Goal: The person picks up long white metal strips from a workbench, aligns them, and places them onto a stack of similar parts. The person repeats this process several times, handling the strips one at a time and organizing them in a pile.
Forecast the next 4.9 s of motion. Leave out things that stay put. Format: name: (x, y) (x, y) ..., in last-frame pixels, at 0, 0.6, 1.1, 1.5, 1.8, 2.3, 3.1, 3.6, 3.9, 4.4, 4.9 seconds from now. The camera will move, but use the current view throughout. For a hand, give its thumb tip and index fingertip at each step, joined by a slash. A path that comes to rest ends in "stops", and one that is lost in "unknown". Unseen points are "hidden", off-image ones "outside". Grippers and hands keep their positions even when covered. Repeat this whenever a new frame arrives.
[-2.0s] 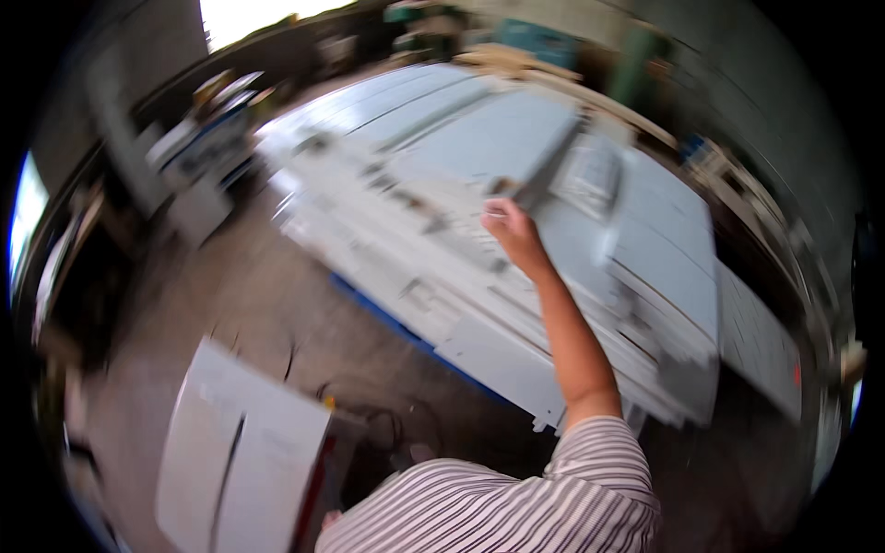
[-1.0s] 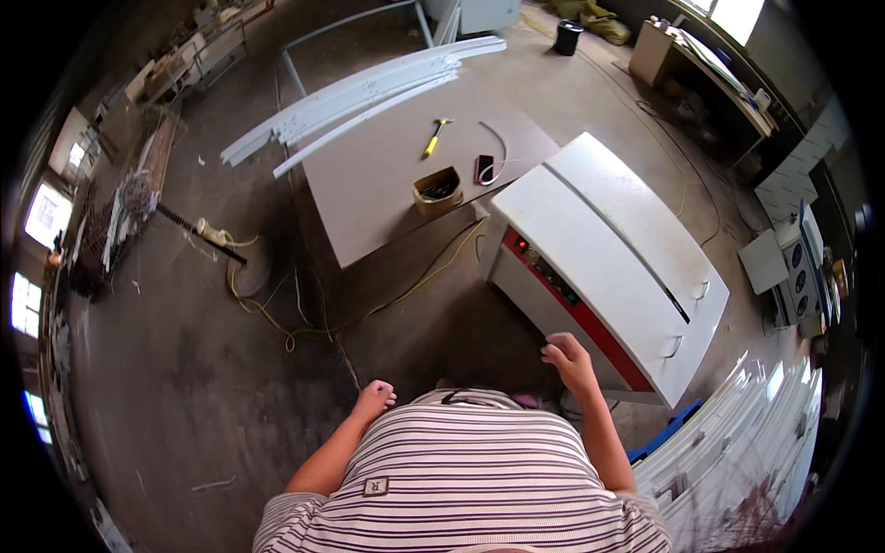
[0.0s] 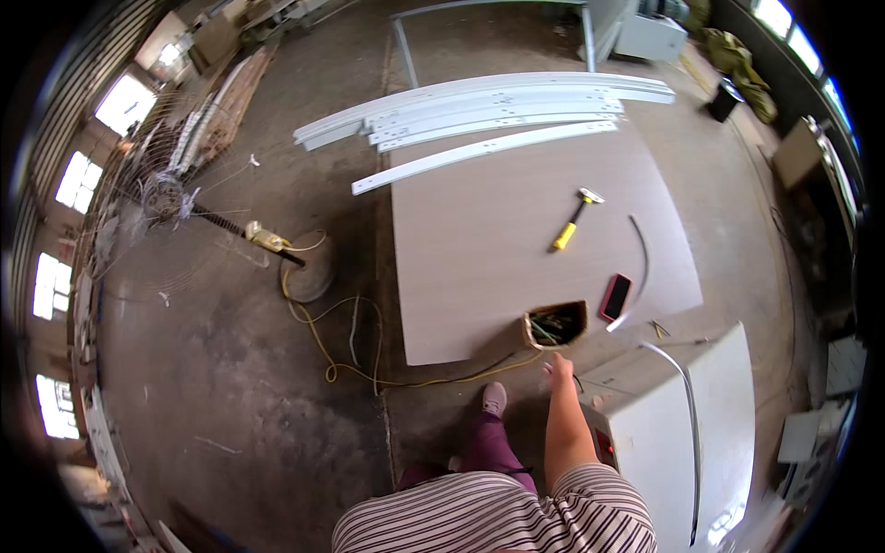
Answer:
bunch of long white strips: (484, 87) (484, 87) (484, 87) (484, 87) (484, 87) (484, 87) (484, 87) (484, 87) (484, 87) (441, 116) (442, 124)
bunch of labeled white strips: (491, 122) (491, 122) (491, 122) (491, 122) (491, 122) (491, 122) (491, 122) (491, 122) (491, 122) (491, 122) (489, 164)
white strip with label: hidden hidden hidden hidden hidden hidden (465, 111) (465, 111) (465, 111) (465, 111) (460, 133)
left hand: (376, 476)/(375, 477) (386, 499)/(385, 498) (338, 510)/(343, 510) (299, 491)/(304, 490) (270, 476)/(276, 478) (245, 421)/(250, 426) (318, 281)/(322, 290) (353, 186)/(350, 197) (358, 129)/(352, 127) (357, 115)/(350, 127) (359, 148)/(358, 159)
right hand: (552, 353)/(553, 356) (532, 309)/(542, 303) (454, 406)/(461, 395) (339, 381)/(344, 378) (329, 392)/(334, 389) (355, 368)/(363, 369) (440, 324)/(446, 327) (425, 249)/(440, 245) (434, 224)/(458, 205) (426, 224)/(454, 202) (428, 221)/(450, 201)

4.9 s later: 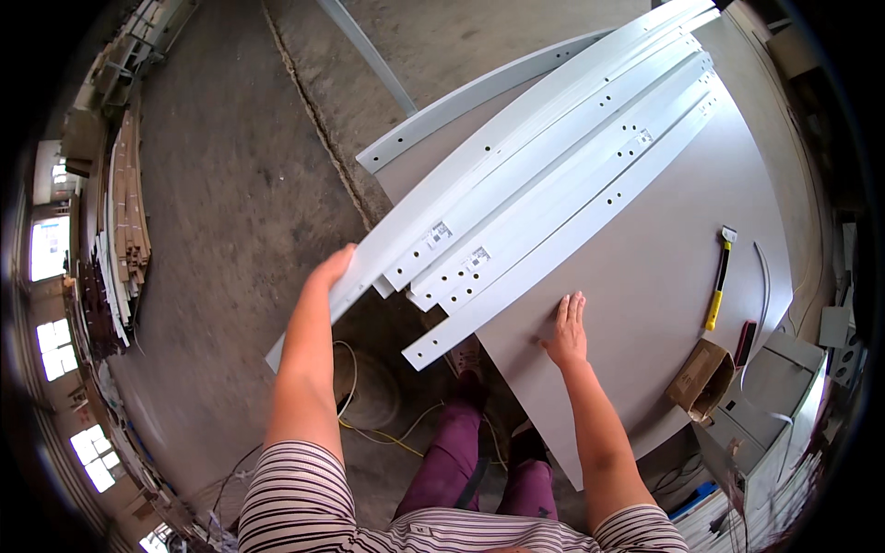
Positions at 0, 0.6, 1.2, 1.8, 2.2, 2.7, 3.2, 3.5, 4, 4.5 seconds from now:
white strip with drilled holes: (595, 217) (595, 217) (595, 217) (595, 217) (686, 306) (694, 343) (660, 478) (639, 491) outside (765, 486)
white strip with drilled holes: (473, 94) (473, 94) (524, 118) (558, 217) (575, 283) (577, 349) (600, 473) outside outside (763, 486)
bunch of long white strips: (488, 148) (555, 218) (555, 218) (562, 227) (589, 314) stops
bunch of labeled white strips: (574, 187) (669, 272) stops
white strip with label: (532, 159) (656, 258) stops
left hand: (346, 248)/(351, 260) (376, 198)/(361, 181) (417, 213)/(408, 198) (471, 287)/(472, 290) (531, 333)/(530, 334) (472, 457)/(475, 458) outside/(510, 533) outside outside outside
right hand: (543, 338)/(565, 297) (576, 389)/(594, 353) (590, 390)/(595, 356) (593, 408)/(605, 382) (592, 429)/(616, 415) (590, 457)/(611, 447) outside/(538, 525) (583, 537)/(548, 531) outside/(585, 552) (739, 517)/(739, 503)

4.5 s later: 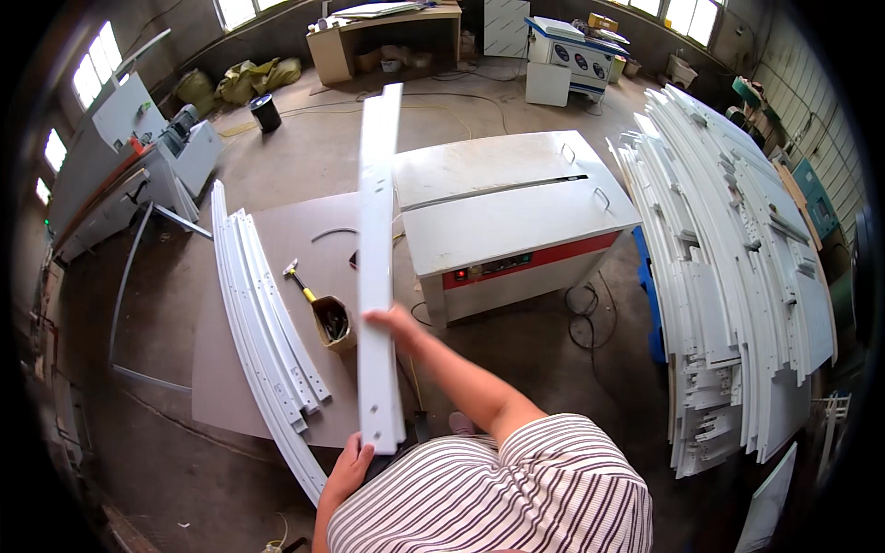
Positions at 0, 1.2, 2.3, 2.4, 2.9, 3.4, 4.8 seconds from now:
white strip with drilled holes: (376, 270) (544, 205) stops
white strip with drilled holes: (383, 270) (540, 207) stops
bunch of labeled white strips: (277, 315) (277, 315) (303, 329) (308, 334) (323, 346) (321, 348) (295, 328)
left hand: (372, 450)/(366, 437) (317, 423)/(327, 429) (357, 399)/(353, 404) (373, 411)/(368, 416) (395, 425)/(405, 433) (384, 429)/(394, 430) (321, 373)/(376, 368)
right hand: (370, 312)/(367, 311) (440, 384)/(439, 374) (360, 390)/(370, 382) (375, 401)/(384, 391) (398, 412)/(408, 410) (393, 415)/(403, 415) (341, 383)/(348, 372)

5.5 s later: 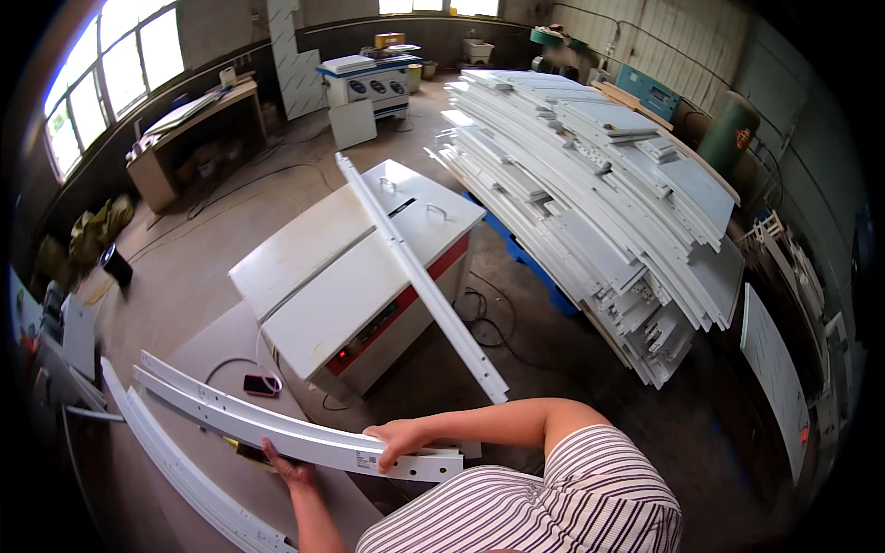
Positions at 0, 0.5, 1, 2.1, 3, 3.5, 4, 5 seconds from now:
white strip with drilled holes: (416, 270) (416, 270) (398, 246) (422, 277) (370, 228) stops
white strip with drilled holes: (411, 272) (411, 272) (394, 249) (418, 280) hidden hidden hidden hidden
bunch of labeled white strips: (283, 434) (341, 338) (361, 292) (408, 289) (371, 238) stops
white strip with label: (233, 516) (233, 516) (233, 516) (233, 516) (233, 516) (216, 501) (215, 494) (231, 501)
left hand: (262, 442)/(274, 425) (359, 340)/(361, 340) (405, 348)/(364, 334) (434, 324)/(429, 329) outside (296, 547)/(313, 550) (290, 527)/(295, 546) (357, 543)/outside
right hand: (385, 471)/(369, 448) (431, 402)/(415, 392) (438, 347)/(448, 324) (463, 391)/(484, 341) (461, 396)/(448, 382) (451, 462)/(452, 455) (424, 475)/(429, 470) (435, 470)/(439, 464)

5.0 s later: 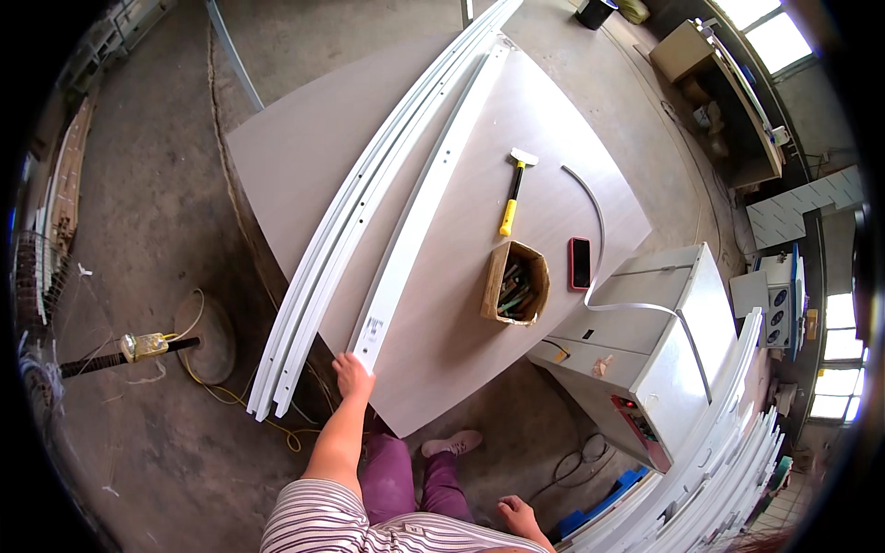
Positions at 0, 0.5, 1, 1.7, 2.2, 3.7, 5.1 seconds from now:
white strip with label: (422, 205) (411, 223) (422, 227) (562, 353) (535, 396) (616, 394) (490, 270)
white strip with label: (413, 205) (405, 220) (404, 226) (423, 220) (423, 220) (423, 220) (437, 247)
white strip with label: hidden hidden hidden (545, 348) (525, 389) (393, 187) (385, 228)
left hand: (367, 373)/(350, 359) (348, 395)/(332, 379) (371, 420)/(344, 396) (532, 417)/(534, 431) (530, 385)/(515, 383) (325, 318)/(305, 287) (401, 409)/(371, 382)
right hand: (499, 505)/(500, 502) (503, 508)/(504, 506) (500, 503)/(500, 501) (535, 469)/(556, 438) (546, 533)/(543, 518) (566, 544)/(566, 528) (460, 429)/(467, 422)

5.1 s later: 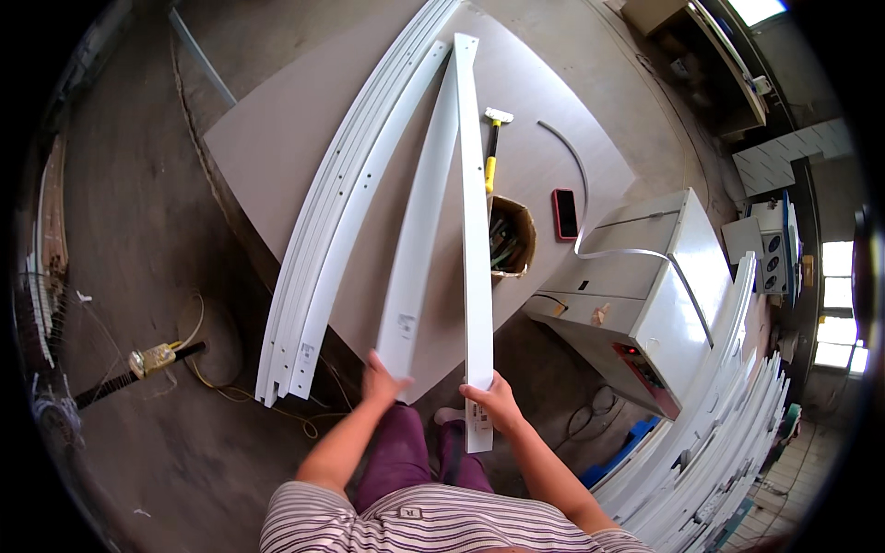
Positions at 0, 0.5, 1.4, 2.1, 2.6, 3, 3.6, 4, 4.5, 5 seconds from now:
white strip with label: (476, 228) (524, 278) (694, 399) (705, 393) (715, 386) (709, 391) (709, 391) (712, 390) (725, 376) (725, 376)
white strip with label: (423, 214) (506, 275) (689, 394) (705, 391) (716, 385) (706, 378) (700, 384) (707, 387) (728, 376) (728, 376)
left hand: (407, 377)/(375, 354) (507, 367)/(522, 367) (653, 469)/(652, 453) (662, 453)/(657, 446) (705, 411)/(692, 410) (678, 408)/(667, 404) (688, 385)/(675, 367) (692, 394)/(677, 380) (694, 396)/(680, 386) (625, 249)/(608, 224)
right hand: (465, 387)/(472, 381) (526, 424)/(555, 402) (583, 535)/(603, 531) (606, 513)/(623, 512) (629, 517)/(639, 519) (619, 511)/(618, 516) (623, 479)/(656, 478) (623, 487)/(656, 480) (620, 498)/(646, 491) (680, 460)/(698, 449)

